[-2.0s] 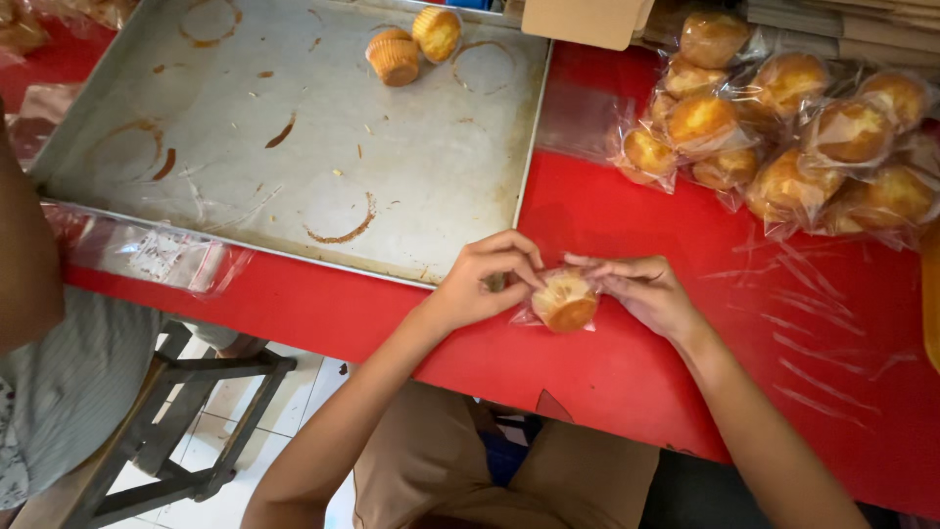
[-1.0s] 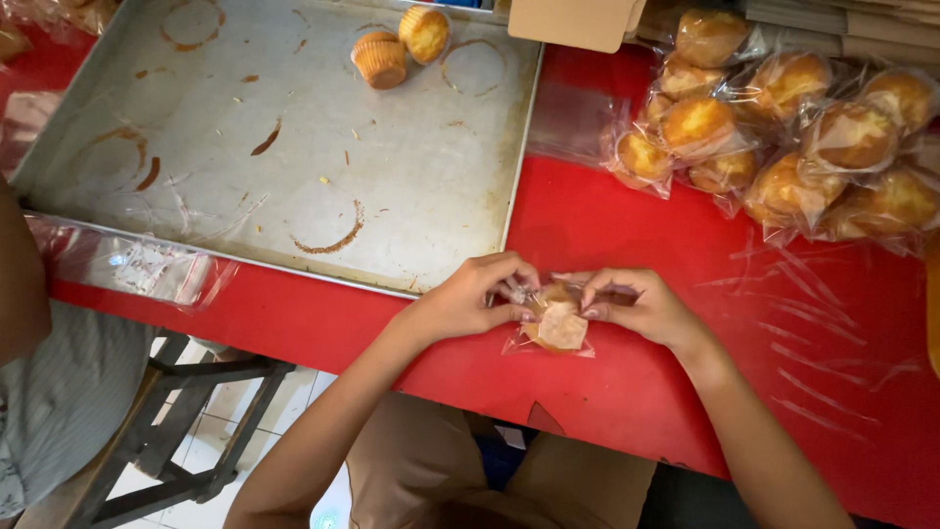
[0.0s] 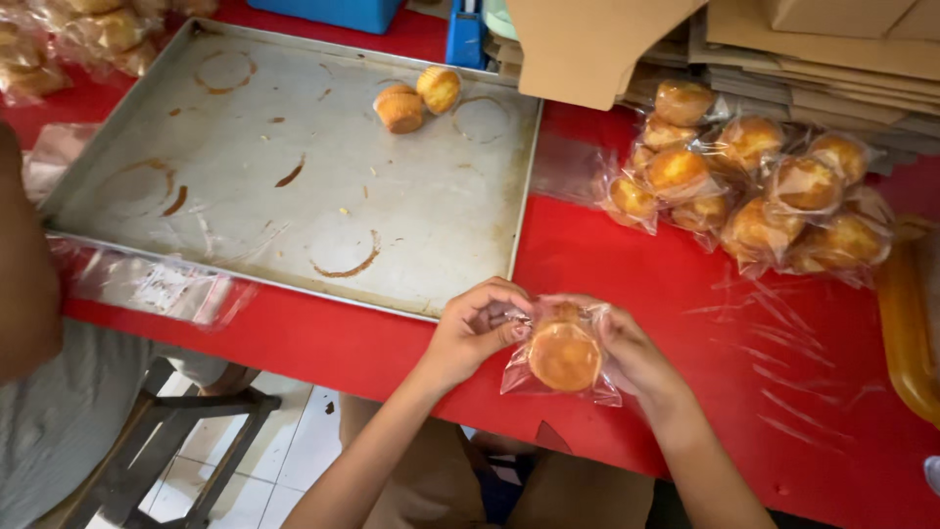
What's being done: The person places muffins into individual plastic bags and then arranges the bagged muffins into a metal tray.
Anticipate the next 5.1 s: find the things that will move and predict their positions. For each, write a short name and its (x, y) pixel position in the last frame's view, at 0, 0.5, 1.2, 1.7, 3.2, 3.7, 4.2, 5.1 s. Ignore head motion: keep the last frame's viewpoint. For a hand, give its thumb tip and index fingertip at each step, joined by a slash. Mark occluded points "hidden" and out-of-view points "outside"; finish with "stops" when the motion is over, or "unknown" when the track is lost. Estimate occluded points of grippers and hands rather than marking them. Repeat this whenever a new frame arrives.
muffin in clear plastic bag: (564, 354) (534, 348) (688, 261) (697, 250) (701, 187) (697, 201) stops
clear plastic bag: (570, 169) (570, 169) (570, 169) (570, 169) (570, 169) (570, 169) (572, 156) (563, 252)
left hand: (530, 337)/(530, 313) (501, 340)/(501, 316) (548, 327)/(558, 315) (556, 343)/(573, 336) (556, 344)/(568, 338) (548, 338)/(557, 331) (544, 337)/(555, 331) (527, 309)/(531, 292)
right hand: (606, 320)/(556, 304) (575, 320)/(523, 307) (666, 295)/(692, 250) (681, 266)/(712, 226) (650, 244)/(671, 209) (546, 169)/(567, 146) (566, 176)/(560, 187) (592, 275)/(572, 258)

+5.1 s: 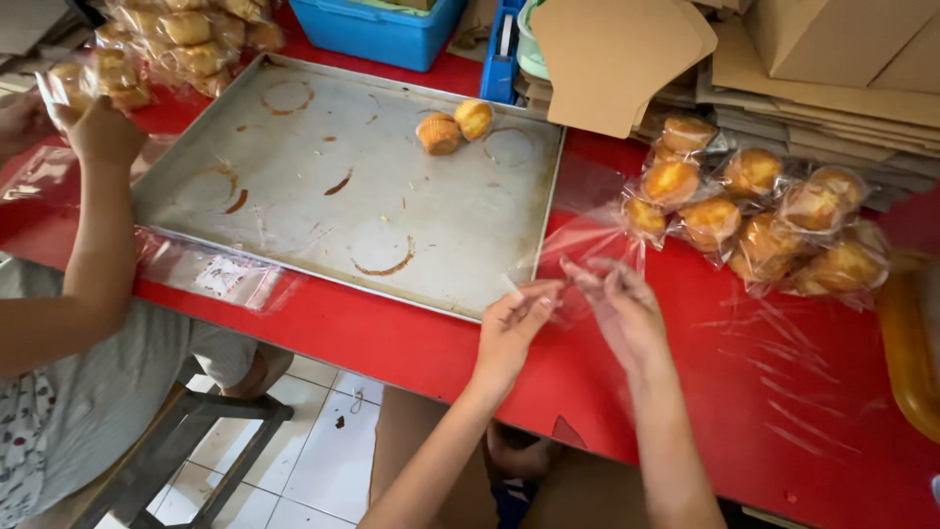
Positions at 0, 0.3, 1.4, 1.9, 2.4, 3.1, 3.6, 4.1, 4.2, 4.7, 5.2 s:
clear plastic bag: (587, 257) (601, 287) (561, 287) (563, 316) (567, 316) (566, 318) (572, 338) (589, 335) (598, 341) (570, 321) (448, 316)
left hand: (552, 307)/(557, 293) (554, 301)/(558, 297) (535, 317)/(543, 327) (559, 345)/(556, 310) (541, 323)/(549, 301) (544, 343)/(547, 296) (552, 389)/(551, 318) (599, 396)/(604, 339) (586, 390)/(597, 338) (548, 307)/(573, 270) (472, 332)/(451, 281)
right hand: (613, 279)/(595, 264) (672, 320)/(703, 297) (592, 327)/(586, 313) (577, 351)/(563, 331) (595, 345)/(608, 300) (577, 366)/(569, 340) (610, 359)/(589, 335) (576, 375)/(605, 323) (593, 379)/(615, 324) (554, 351)/(567, 306) (500, 185)/(505, 156)

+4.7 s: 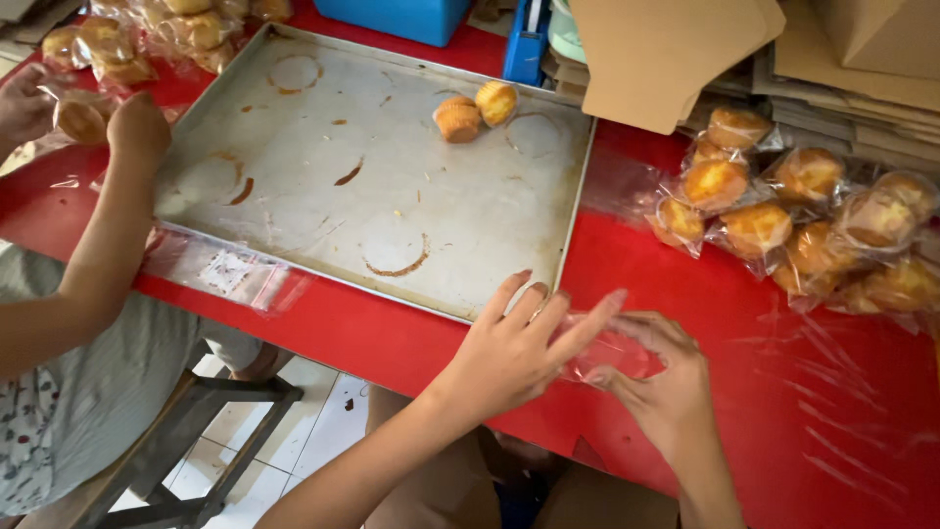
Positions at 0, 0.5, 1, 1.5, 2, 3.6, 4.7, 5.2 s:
clear plastic bag: (605, 353) (466, 331) (479, 370) (476, 385) (480, 391) (609, 362) (569, 352) (588, 353)
golden muffin in paper cup: (496, 103) (496, 103) (493, 103) (514, 221) (514, 245) (625, 377) (578, 369) (605, 367)
left hand: (584, 341)/(617, 304) (492, 351)/(471, 293) (110, 185)/(139, 176) (112, 198)/(203, 176) (392, 294)/(427, 248) (539, 449)/(465, 383) (483, 363)/(478, 294) (484, 334)/(497, 265)
right hand: (584, 380)/(600, 331) (527, 186)/(535, 155) (486, 134)/(493, 76) (526, 250)/(502, 210) (507, 284)/(521, 220) (627, 438)/(694, 346) (576, 414)/(677, 365) (585, 408)/(703, 370)

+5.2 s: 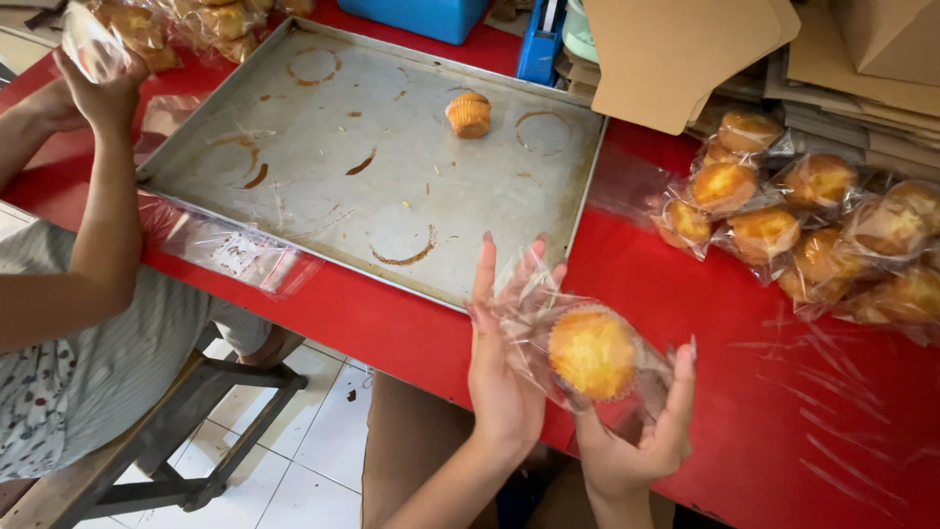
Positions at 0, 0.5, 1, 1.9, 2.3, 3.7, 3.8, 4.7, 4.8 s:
clear plastic bag: (576, 338) (561, 341) (594, 345) (586, 362) (603, 355) (570, 359) (588, 371) (605, 372) (601, 364)
golden muffin in paper cup: (592, 353) (569, 357) (595, 345) (585, 361) (599, 346) (559, 340) (580, 357) (595, 389) (595, 382)
left hand: (472, 313)/(491, 249) (567, 337)/(549, 263) (616, 382)/(600, 290) (588, 362)/(600, 338) (615, 385)/(628, 362) (553, 340)/(552, 313) (573, 352)/(583, 343) (585, 345)/(588, 334) (585, 344)/(590, 333)
right hand: (571, 394)/(690, 361) (585, 409)/(680, 364) (599, 389)/(706, 388) (584, 408)/(689, 347) (604, 378)/(665, 332) (641, 427)/(680, 371) (603, 429)/(654, 344) (605, 404)/(628, 366) (622, 393)/(657, 353)

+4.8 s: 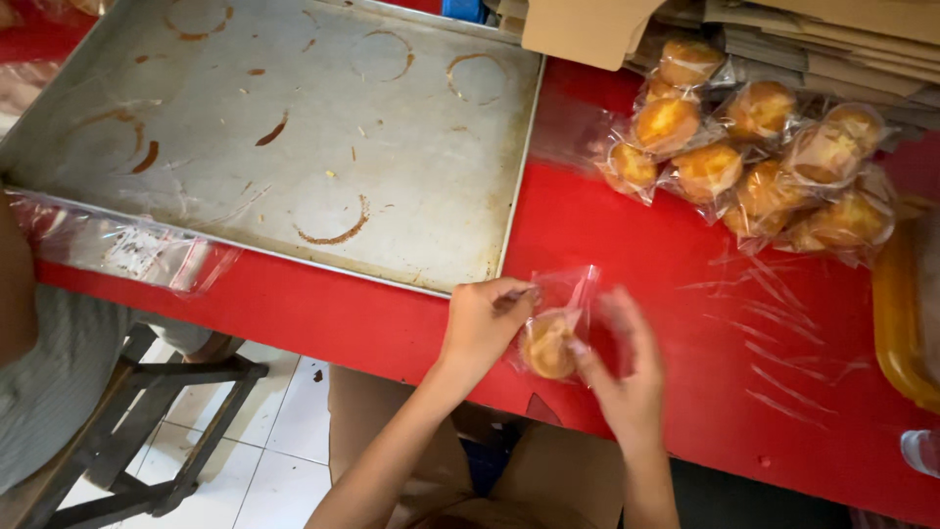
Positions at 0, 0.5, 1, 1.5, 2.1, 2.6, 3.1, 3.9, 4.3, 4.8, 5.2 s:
clear plastic bag: (555, 326) (552, 340) (553, 346) (553, 350) (556, 344) (550, 325) (555, 324) (547, 315) (549, 320) (561, 326) (572, 329)
golden muffin in paper cup: (551, 345) (551, 352) (552, 358) (552, 361) (552, 361) (546, 341) (550, 340) (545, 330) (546, 333) (557, 338) (571, 340)
thin clear adhesive backing strip: hidden hidden hidden hidden (572, 288) (725, 285) hidden hidden hidden hidden hidden
left hand: (537, 307)/(542, 296) (539, 321)/(546, 314) (547, 323)/(557, 307) (546, 330)/(546, 326) (543, 322)/(553, 310) (524, 307)/(537, 291) (533, 309)/(541, 291) (531, 293)/(534, 288) (525, 288)/(527, 281) (543, 329)/(542, 306) (539, 349)/(536, 330)
right hand: (577, 354)/(610, 309) (550, 313)/(549, 300) (567, 309)/(569, 300) (551, 317)/(555, 308) (594, 296)/(595, 285) (782, 297)/(778, 286) (844, 345)/(888, 322) (572, 346)/(577, 297) (599, 326)/(600, 326) (610, 341)/(610, 335) (616, 338)/(617, 334)

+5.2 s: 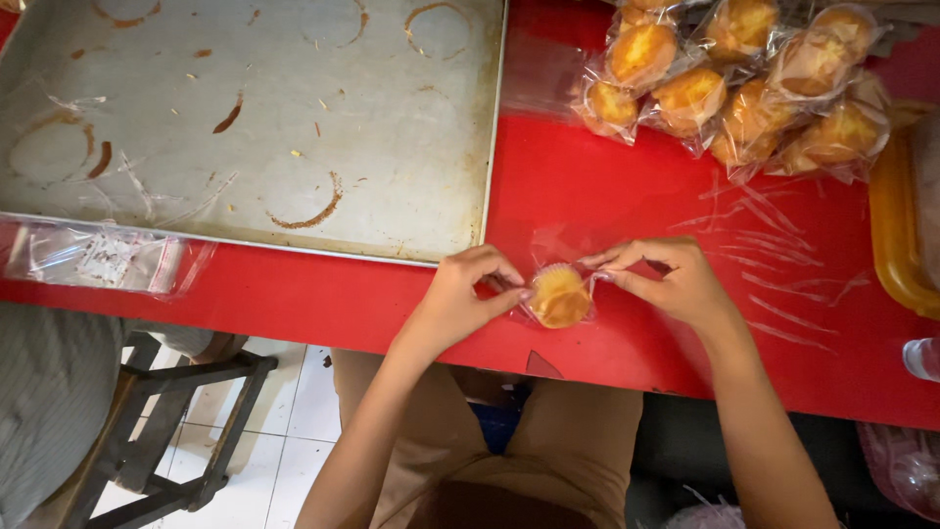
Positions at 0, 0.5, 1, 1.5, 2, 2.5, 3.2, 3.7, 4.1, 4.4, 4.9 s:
clear plastic bag: (560, 284) (569, 283) (569, 285) (568, 273) (563, 267) (562, 274) (572, 279) (572, 285) (571, 289) (571, 298) (569, 311)
golden muffin in paper cup: (560, 295) (566, 296) (566, 299) (567, 285) (563, 281) (563, 284) (572, 288) (572, 290) (571, 293) (571, 302) (569, 315)
left hand: (529, 308)/(524, 290) (526, 313)/(523, 305) (562, 284)/(563, 253) (537, 258)/(546, 257) (531, 255)/(540, 251) (544, 258)/(552, 252) (565, 270)/(565, 256) (568, 267)/(574, 254) (552, 277)/(567, 271) (546, 289)/(560, 292) (537, 300)/(546, 312)
right hand: (605, 287)/(607, 283) (610, 291)/(613, 286) (613, 289)/(615, 284) (629, 283)/(639, 260) (588, 276)/(588, 239) (605, 266)/(596, 248) (608, 264)/(596, 243) (617, 269)/(610, 255) (613, 276)/(604, 271) (624, 295)/(617, 312) (614, 306)/(609, 324)

